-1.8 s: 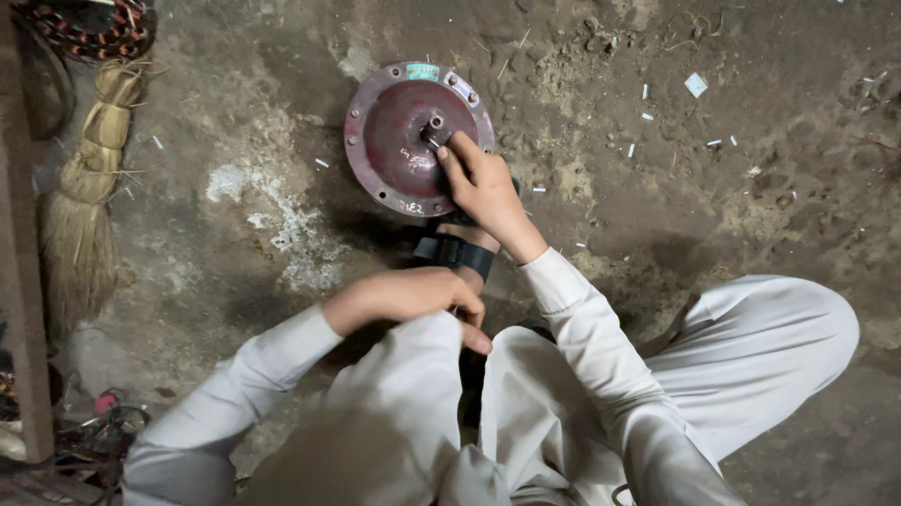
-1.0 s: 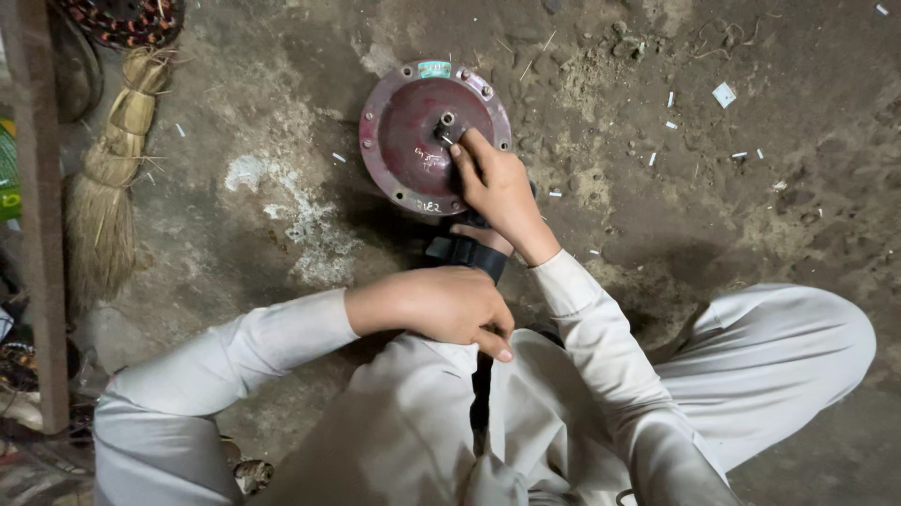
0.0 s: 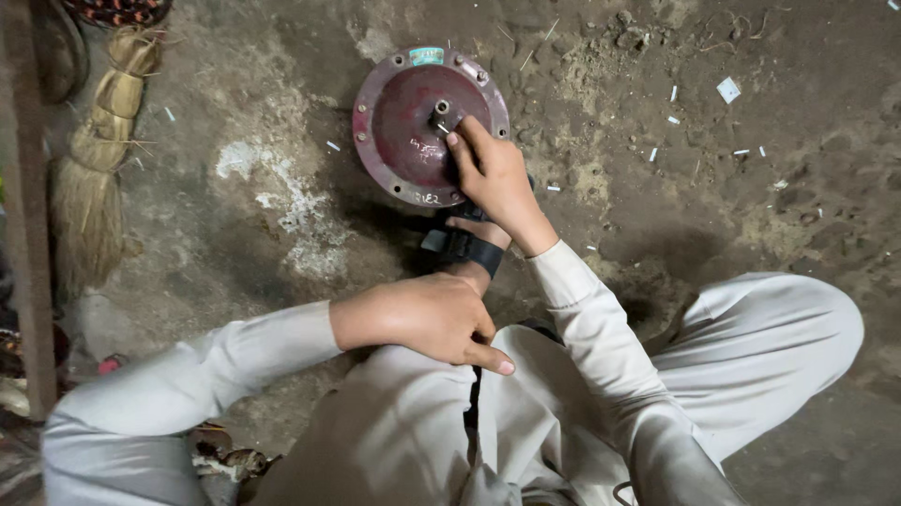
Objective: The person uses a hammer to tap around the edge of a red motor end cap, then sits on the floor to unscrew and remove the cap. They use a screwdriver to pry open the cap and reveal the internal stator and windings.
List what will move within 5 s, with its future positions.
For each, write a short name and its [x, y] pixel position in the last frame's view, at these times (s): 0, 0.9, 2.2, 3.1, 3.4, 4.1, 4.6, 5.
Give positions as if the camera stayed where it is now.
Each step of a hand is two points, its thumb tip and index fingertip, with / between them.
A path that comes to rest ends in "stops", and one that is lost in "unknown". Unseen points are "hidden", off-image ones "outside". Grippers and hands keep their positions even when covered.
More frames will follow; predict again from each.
left hand: [505, 375]/[469, 357] [503, 361]/[483, 339] [431, 130]/[421, 102] stops

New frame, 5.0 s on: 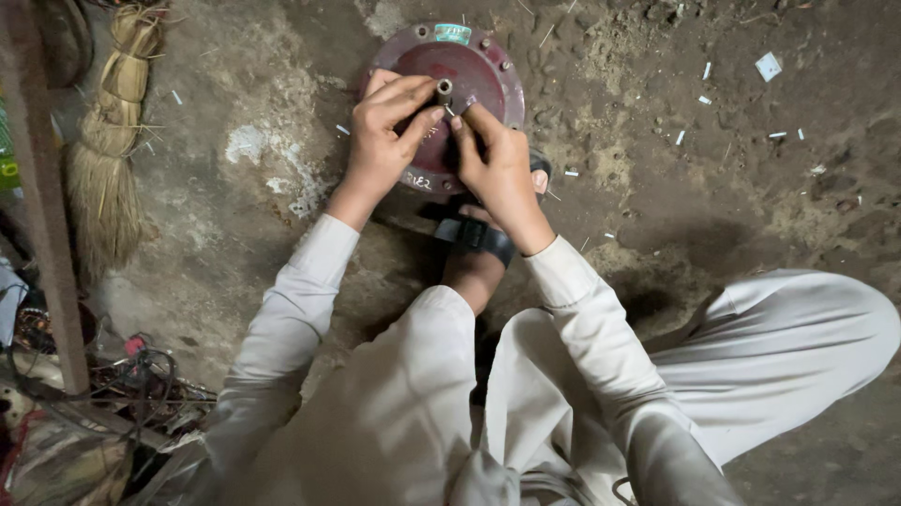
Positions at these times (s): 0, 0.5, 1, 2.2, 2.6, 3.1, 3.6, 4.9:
red motor end cap: [442, 108] [442, 108] [442, 108] [439, 115] [443, 116] [431, 106] [627, 27] [665, 160]
thin metal pin: [450, 112] [449, 111] hidden [523, 84] [515, 73] [518, 53] hidden hidden
copper-wound stator with shaft: hidden hidden hidden hidden hidden hidden [440, 112] [487, 125]
left hand: [439, 111]/[436, 82] [440, 113]/[435, 84] [433, 112]/[433, 82] [409, 104]/[382, 112] [428, 95]/[381, 71] [419, 120]/[327, 59] unknown
right hand: [456, 122]/[460, 115] [455, 117]/[464, 120] [449, 126]/[449, 107] [486, 89]/[508, 90] [461, 85]/[513, 60] [443, 115]/[505, 55] [640, 106]/[679, 80] [558, 184]/[581, 180]

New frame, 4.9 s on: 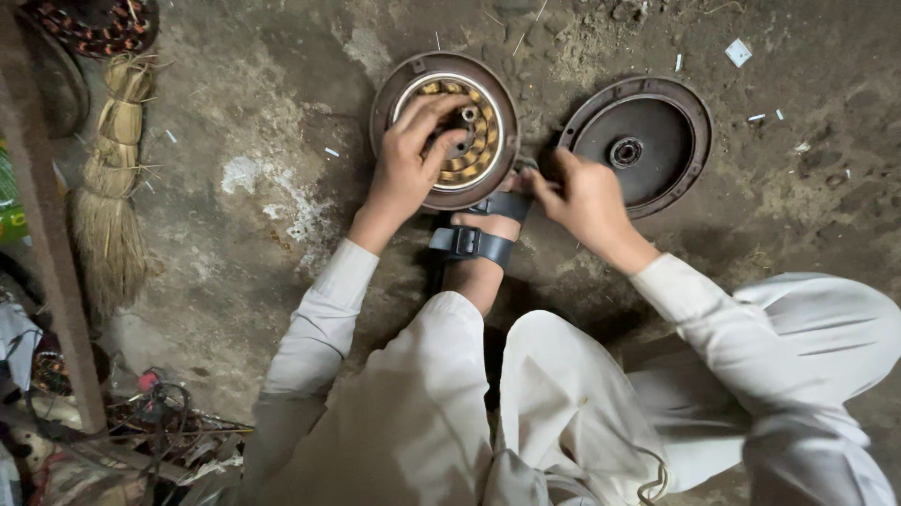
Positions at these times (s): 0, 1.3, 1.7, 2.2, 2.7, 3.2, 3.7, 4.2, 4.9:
left hand: [460, 129]/[461, 99] [441, 138]/[461, 109] [452, 131]/[455, 108] [492, 130]/[460, 138] [440, 132]/[464, 108] [467, 127]/[446, 127] [435, 122]/[439, 90] [455, 102]/[459, 86] [405, 151]/[410, 128]
right hand: [534, 178]/[557, 171] [505, 156]/[516, 155] [508, 157]/[520, 157] [506, 158]/[515, 155] [508, 156]/[521, 159] [507, 156]/[527, 160] [509, 152]/[521, 157] [513, 145]/[522, 151] [516, 134]/[518, 140]

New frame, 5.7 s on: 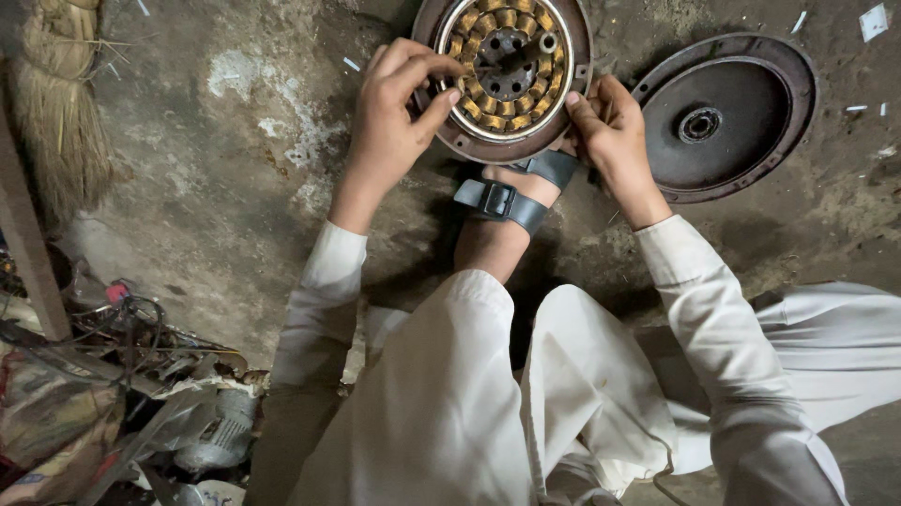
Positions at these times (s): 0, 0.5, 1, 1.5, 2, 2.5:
left hand: [456, 90]/[454, 69] [464, 77]/[456, 74] [473, 87]/[462, 69] [445, 70]/[447, 47] [443, 78]/[446, 61] unknown

